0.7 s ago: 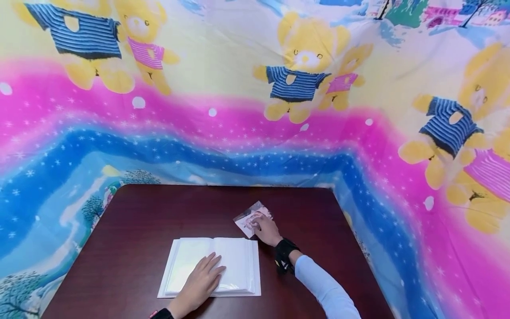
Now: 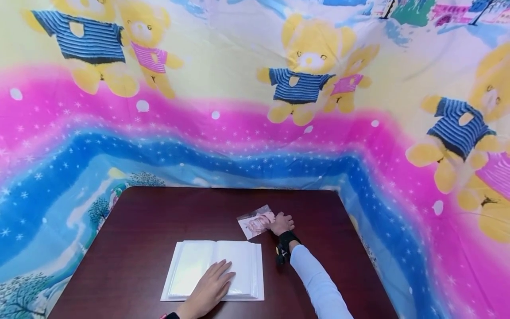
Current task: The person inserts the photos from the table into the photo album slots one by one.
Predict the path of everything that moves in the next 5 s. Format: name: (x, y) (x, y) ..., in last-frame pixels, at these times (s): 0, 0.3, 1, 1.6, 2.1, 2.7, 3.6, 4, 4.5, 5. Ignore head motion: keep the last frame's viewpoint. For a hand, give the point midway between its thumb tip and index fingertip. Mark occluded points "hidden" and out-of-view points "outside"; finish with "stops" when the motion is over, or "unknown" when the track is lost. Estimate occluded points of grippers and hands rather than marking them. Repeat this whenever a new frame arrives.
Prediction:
pink photo print: (257, 222) (256, 223) (235, 229) (233, 245) (238, 215) (236, 218) (237, 225) (236, 226) (236, 225) (232, 233)
left hand: (232, 279) (236, 276) (232, 243) (221, 253) (233, 261) stops
right hand: (271, 222) (273, 224) (248, 243) (245, 232) (251, 215) (248, 218) (249, 222) (247, 216) (247, 214) (240, 219)

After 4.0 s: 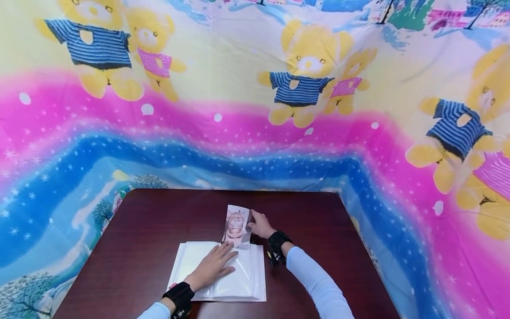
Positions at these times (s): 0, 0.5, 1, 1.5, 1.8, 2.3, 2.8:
pink photo print: (237, 227) (238, 226) (234, 233) (233, 250) (233, 259) (232, 267) (233, 270)
left hand: (235, 261) (235, 259) (235, 260) (236, 288) (237, 290) (220, 276) unknown
right hand: (249, 217) (249, 215) (242, 220) (241, 230) (241, 238) (240, 248) unknown

